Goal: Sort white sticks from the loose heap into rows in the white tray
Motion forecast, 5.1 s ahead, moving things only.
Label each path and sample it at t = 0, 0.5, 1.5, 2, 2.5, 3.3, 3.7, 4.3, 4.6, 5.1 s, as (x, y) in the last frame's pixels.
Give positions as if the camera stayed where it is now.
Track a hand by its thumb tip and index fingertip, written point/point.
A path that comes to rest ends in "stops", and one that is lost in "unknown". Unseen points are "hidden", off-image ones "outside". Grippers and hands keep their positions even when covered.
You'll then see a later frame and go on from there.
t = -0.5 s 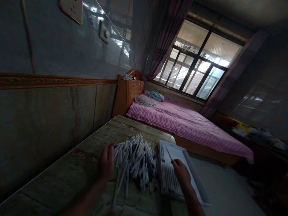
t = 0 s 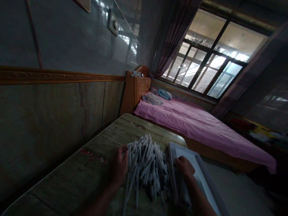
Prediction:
white pen-like stick: hidden hidden hidden hidden hidden (144, 167) (143, 165) (139, 160) (140, 162) (141, 163)
left hand: (127, 150)/(127, 146) (131, 154)/(133, 150) (136, 162)/(142, 159) (149, 175)/(153, 174) (153, 179)/(155, 179) (145, 162)/(143, 159) (145, 161)/(143, 160) (140, 156)/(137, 156) (143, 159)/(139, 157) (143, 159)/(140, 158)
right hand: (178, 158)/(177, 162) (176, 159)/(174, 157) (148, 187)/(142, 185) (149, 195)/(143, 189) (150, 200)/(142, 200) (165, 192)/(162, 182) (165, 192)/(162, 182) (160, 195)/(155, 185) (160, 196)/(155, 186) (162, 197)/(158, 186)

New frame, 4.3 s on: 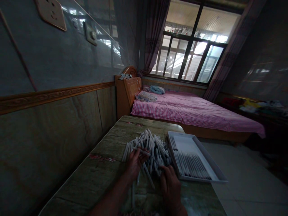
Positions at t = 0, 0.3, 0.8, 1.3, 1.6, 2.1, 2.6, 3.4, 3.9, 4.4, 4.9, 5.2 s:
white pen-like stick: (142, 151) (143, 152) (144, 153) (144, 152) (143, 152) (154, 163) (150, 158) (150, 157) (152, 159) (153, 161) stops
left hand: (142, 148)/(140, 149) (144, 149)/(142, 149) (145, 149)/(142, 149) (144, 148)/(142, 149) (144, 149)/(142, 151) (157, 162)/(154, 162) (151, 155)/(149, 156) (151, 156)/(149, 155) (154, 159)/(151, 158) (155, 160)/(152, 159) (157, 162)/(152, 162) (157, 162)/(153, 162)
right hand: (164, 173)/(159, 167) (164, 174)/(159, 168) (166, 174)/(161, 167) (166, 174)/(161, 166) (166, 174)/(161, 166) (163, 174)/(166, 159) (163, 175)/(161, 174) (162, 171)/(159, 171) (165, 168)/(164, 167) (165, 169)/(163, 168) (166, 170)/(162, 176) (165, 168)/(162, 173)

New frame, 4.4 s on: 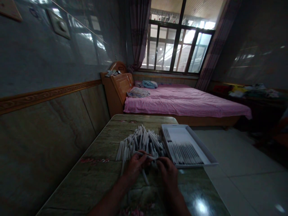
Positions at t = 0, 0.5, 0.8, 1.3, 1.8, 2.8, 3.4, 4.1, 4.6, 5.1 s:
white pen-like stick: (146, 156) (145, 157) (145, 157) (145, 157) (145, 160) (158, 157) (146, 156) (143, 160) stops
left hand: (148, 155)/(145, 154) (149, 156)/(146, 156) (149, 156)/(146, 156) (149, 157)/(147, 157) (150, 160)/(147, 160) (154, 162)/(156, 163) (134, 157)/(132, 155) (130, 159)/(133, 158) stops
right hand: (159, 161)/(157, 161) (160, 163)/(156, 168) (159, 161)/(157, 166) (158, 162)/(155, 167) (157, 162)/(153, 169) (165, 156)/(160, 158) (158, 162)/(153, 160) (155, 165)/(150, 163) stops

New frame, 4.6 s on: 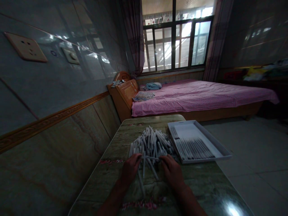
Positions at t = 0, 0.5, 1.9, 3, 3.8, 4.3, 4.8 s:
left hand: (140, 158)/(142, 157) (141, 158)/(143, 156) (133, 156)/(134, 151) (126, 150)/(127, 148) (130, 151)/(132, 149) (129, 154)/(131, 150) (130, 160)/(129, 154)
right hand: (163, 161)/(158, 160) (163, 162)/(158, 159) (163, 159)/(160, 160) (180, 132)/(180, 135) (172, 164)/(168, 159) (174, 170)/(172, 163) (173, 175)/(167, 167)

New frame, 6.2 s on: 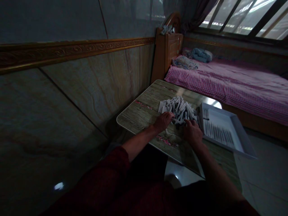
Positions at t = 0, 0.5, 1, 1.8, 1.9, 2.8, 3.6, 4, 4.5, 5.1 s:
left hand: (173, 119)/(175, 119) (169, 116)/(170, 114) (166, 113)/(167, 112) (164, 109)/(162, 110) (165, 110)/(162, 110) (166, 110)/(163, 110) (164, 108)/(162, 109) (164, 108)/(162, 110) (168, 114)/(169, 114) (169, 115)/(172, 114)
right hand: (185, 126)/(184, 120) (181, 123)/(179, 120) (182, 123)/(180, 120) (187, 122)/(185, 117) (188, 121)/(186, 116) (187, 119)/(182, 115) (179, 114)/(176, 114) (191, 119)/(190, 118) (197, 119)/(196, 118) (200, 120)/(197, 117)

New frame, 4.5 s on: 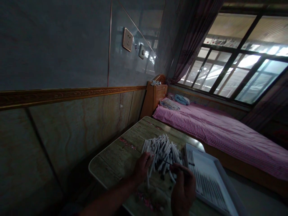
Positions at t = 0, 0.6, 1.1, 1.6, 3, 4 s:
white pen-like stick: (149, 154) (151, 156) (151, 159) (157, 163) (161, 170) (161, 171)
thin dark pen refill: (168, 163) (170, 164) (174, 169) hidden hidden hidden
left hand: (152, 159)/(153, 159) (154, 160)/(157, 159) (153, 161)/(156, 161) (155, 167)/(160, 166) (158, 170)/(160, 170) (158, 170)/(160, 170)
right hand: (180, 171)/(179, 167) (182, 172)/(180, 168) (174, 174)/(172, 170) (172, 189)/(169, 189) (170, 175)/(169, 174) (171, 176)/(169, 173)

